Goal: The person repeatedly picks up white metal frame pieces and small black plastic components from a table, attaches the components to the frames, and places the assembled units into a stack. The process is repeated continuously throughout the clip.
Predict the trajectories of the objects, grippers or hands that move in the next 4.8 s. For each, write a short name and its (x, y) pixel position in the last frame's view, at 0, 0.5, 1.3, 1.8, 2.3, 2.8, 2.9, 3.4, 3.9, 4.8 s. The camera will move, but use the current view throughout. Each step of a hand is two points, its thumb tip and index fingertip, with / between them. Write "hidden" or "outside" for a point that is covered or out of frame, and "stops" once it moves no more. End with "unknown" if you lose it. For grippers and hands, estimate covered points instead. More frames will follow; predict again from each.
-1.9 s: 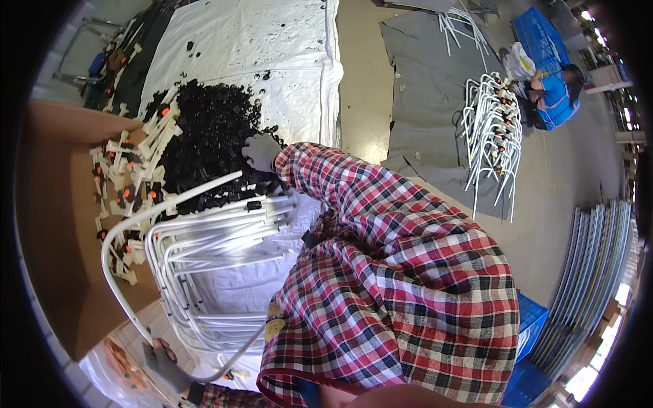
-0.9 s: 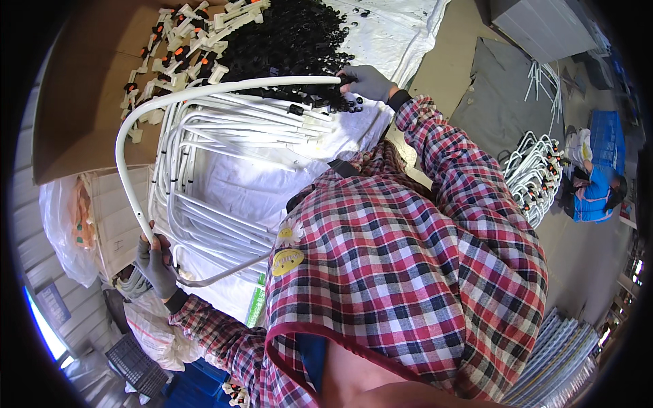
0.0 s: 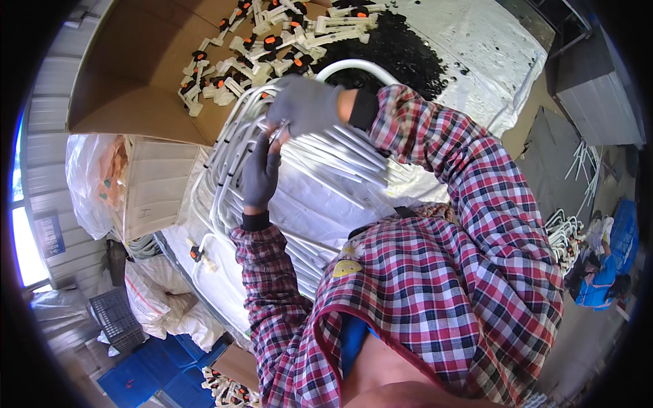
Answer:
white U-shaped metal frame: (280, 131) (216, 212) (207, 207) (238, 154) (275, 144) (209, 167) (211, 175) (202, 197) (209, 196) (312, 132)
cream and black bracket with orange knob: hidden (311, 70) (398, 109) (341, 43) (292, 134) (207, 189) (209, 199) (200, 213) (206, 211) (297, 133)
small black plastic clip: hidden hidden hidden hidden hidden hidden hidden (402, 110) (413, 112) (319, 125)
left hand: (280, 145)/(273, 128) (221, 226)/(221, 221) (210, 214)/(213, 208) (244, 167)/(226, 138) (307, 146)/(297, 123) (218, 190)/(213, 186) (220, 199)/(215, 194) (210, 211)/(207, 208) (218, 210)/(206, 194) (309, 160)/(306, 117)
right hand: (280, 137)/(278, 126) (311, 78)/(321, 80) (397, 128)/(398, 115) (332, 46)/(331, 46) (306, 146)/(249, 108) (414, 90)/(414, 85) (413, 89)/(416, 82) (400, 113)/(404, 111) (409, 120)/(409, 108) (354, 119)/(358, 89)

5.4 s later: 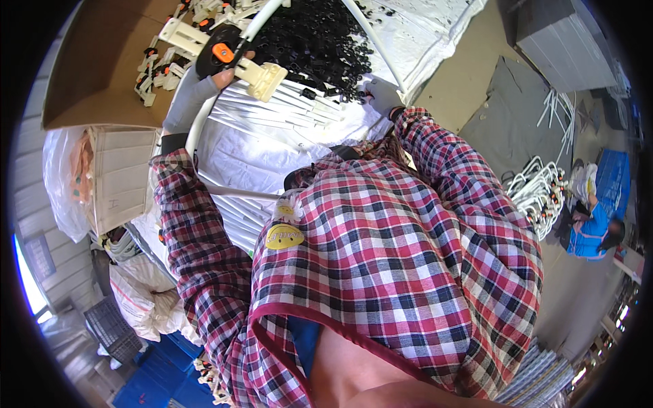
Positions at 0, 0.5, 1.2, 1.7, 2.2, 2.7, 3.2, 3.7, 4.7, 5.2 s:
white U-shaped metal frame: (237, 55) (249, 63) (249, 60) (239, 60) (254, 56) (255, 62) (259, 63) outside (178, 267) (178, 267)
cream and black bracket with orange knob: (222, 54) (238, 55) (237, 56) (226, 53) (238, 53) (244, 56) (250, 56) (168, 26) (176, 268) (176, 268)
small black plastic clip: (243, 46) (241, 59) (242, 57) (243, 51) (244, 54) (245, 63) (252, 58) hidden hidden hidden
left hand: (231, 66)/(238, 41) (222, 79)/(235, 54) (227, 84)/(235, 58) (227, 77)/(236, 49) (225, 86)/(238, 58) (228, 87)/(239, 66) (216, 111)/(215, 83) (196, 270)/(161, 302) (226, 219)/(212, 225) (230, 215)/(221, 217)
right hand: (369, 97)/(368, 94) (252, 51)/(243, 37) (298, 31)/(291, 24) (360, 104)/(366, 101) (282, 49)/(274, 35) (251, 68)/(237, 51) (278, 31)/(277, 5) (319, 102)/(321, 103) (341, 127)/(340, 113) (328, 127)/(331, 111)

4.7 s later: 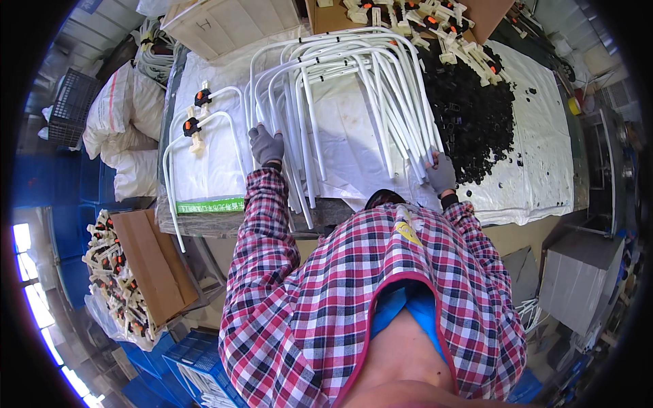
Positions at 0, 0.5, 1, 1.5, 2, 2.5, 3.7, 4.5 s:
white U-shaped metal frame: (332, 36) (334, 34) (353, 13) (384, 28) (252, 59) (233, 66) (233, 82) (397, 60)
small black plastic clip: hidden hidden hidden hidden hidden (461, 122) (479, 149) hidden
left hand: (277, 132)/(260, 124) (283, 133)/(273, 127) (278, 122)/(268, 116) (405, 45)/(409, 28) (271, 64)/(261, 74) (252, 70)/(247, 82) (251, 88)/(250, 90) (425, 67)/(425, 38)
right hand: (426, 164)/(433, 155) (419, 155)/(430, 147) (433, 125)/(444, 120) (507, 136)/(486, 144) (469, 134)/(478, 134) (464, 127)/(461, 121) (471, 156)/(465, 152) (438, 66)/(434, 58)

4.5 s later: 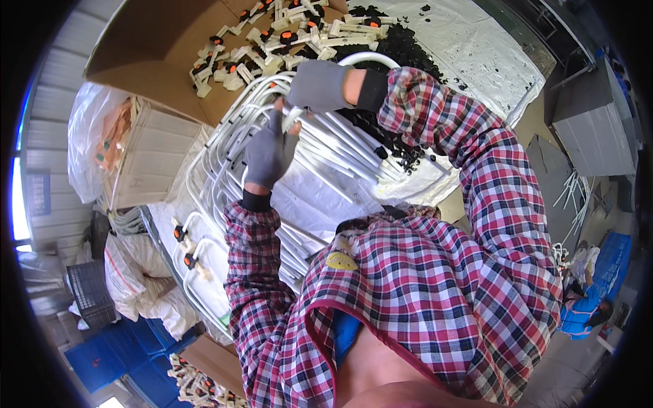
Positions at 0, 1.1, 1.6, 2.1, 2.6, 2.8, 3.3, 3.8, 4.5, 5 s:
white U-shaped metal frame: (290, 118) (224, 156) (210, 169) (219, 161) (228, 151) (265, 122) (290, 110) (214, 159) (206, 159) (321, 117)
cream and black bracket with orange knob: hidden (376, 48) (415, 125) (415, 125) (388, 112) (357, 59) (278, 115) (205, 170) (199, 171) (303, 116)
small black plastic clip: hidden hidden hidden hidden hidden hidden hidden (411, 130) (425, 137) (331, 108)
left hand: (300, 126)/(280, 100) (234, 168)/(229, 161) (216, 178)/(214, 176) (223, 168)/(219, 157) (233, 164)/(228, 148) (262, 142)/(252, 110) (286, 125)/(279, 122) (219, 174)/(209, 158) (210, 173)/(203, 158) (303, 142)/(306, 113)
right hand: (311, 112)/(304, 105) (384, 53)/(381, 41) (423, 99)/(413, 101) (427, 101)/(417, 104) (382, 123)/(389, 111) (356, 72)/(349, 63) (383, 55)/(381, 44) (409, 123)/(415, 120) (417, 147)/(418, 149) (339, 99)/(341, 86)

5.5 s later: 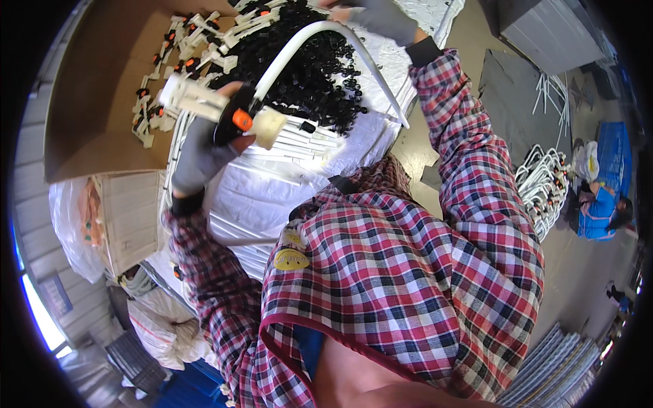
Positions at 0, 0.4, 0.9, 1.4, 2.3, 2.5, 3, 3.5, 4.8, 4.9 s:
white U-shaped metal frame: hidden hidden (196, 294) (196, 294) (196, 294) (196, 294) (196, 294) (196, 294) (172, 281) (173, 284)
white U-shaped metal frame: (253, 105) (218, 132) (185, 170) (194, 166) (223, 141) (183, 84) (193, 304) (212, 291) (179, 278) (181, 280)
cream and black bracket with orange knob: hidden hidden (194, 295) (194, 295) (194, 295) (194, 295) (194, 295) (194, 295) (168, 282) (169, 284)
cream and black bracket with orange knob: (237, 115) (198, 150) (175, 166) (182, 160) (216, 137) (182, 72) (190, 306) (209, 291) (176, 279) (178, 281)
small black plastic clip: (256, 103) (228, 127) (223, 123) (234, 112) hidden hidden hidden hidden hidden hidden
left hand: (255, 138)/(242, 87) (210, 182)/(221, 118) (209, 155)/(229, 114) (216, 144)/(231, 105) (247, 218)/(224, 203) (219, 279)/(188, 294) (248, 278)/(249, 281) (278, 280)/(273, 282) (239, 262)/(235, 266) (240, 267)/(237, 271)
right hand: (332, 25)/(330, 15) (394, 66)/(393, 64) (288, 77)/(279, 69) (245, 114)/(229, 103) (392, 107)/(398, 107) (356, 110)/(358, 116) (331, 201)/(327, 190) (362, 186)/(362, 179) (362, 189)/(365, 181) (366, 189)/(368, 182)

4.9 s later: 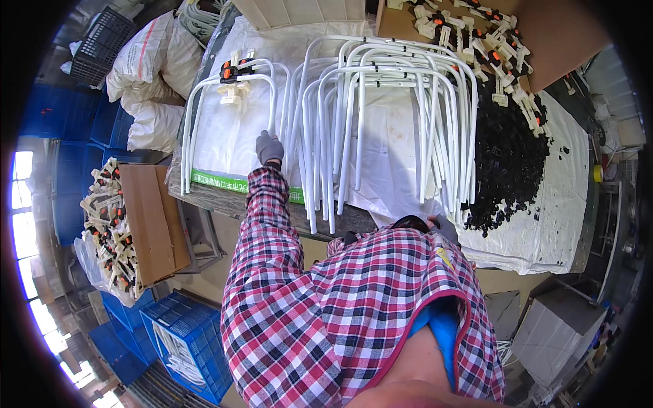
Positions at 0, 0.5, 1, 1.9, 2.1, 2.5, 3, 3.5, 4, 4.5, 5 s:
white U-shaped metal frame: (229, 73) (229, 59) stops
white U-shaped metal frame: (232, 80) (246, 76) (236, 68) stops
white U-shaped metal frame: hidden hidden (406, 37) (437, 23) (461, 48) (422, 37) (271, 39) (306, 26) (393, 37) (404, 63) (321, 55)
cream and black bracket with orange knob: (230, 76) (245, 73) (236, 65) stops
small black plastic clip: hidden hidden hidden hidden hidden hidden hidden (508, 173) (543, 135) hidden hidden
left hand: (274, 136)/(266, 135) (289, 131)/(282, 120) (327, 85)/(312, 68) (396, 66)/(392, 23) (501, 80)/(516, 66) (453, 60)/(441, 61) (297, 67)/(295, 77) (353, 43)/(339, 55) (444, 90)/(454, 58) (442, 73)/(439, 60) (340, 57)/(335, 54)
right hand: (427, 221)/(429, 219) (428, 220)/(431, 218) (443, 205)/(442, 205) (525, 189)/(505, 182) (542, 202)/(523, 195) (513, 185)/(506, 183) (506, 168)/(505, 164) (511, 171)/(505, 164) (537, 135)/(534, 139) (521, 80)/(519, 79) (496, 71)/(494, 76)

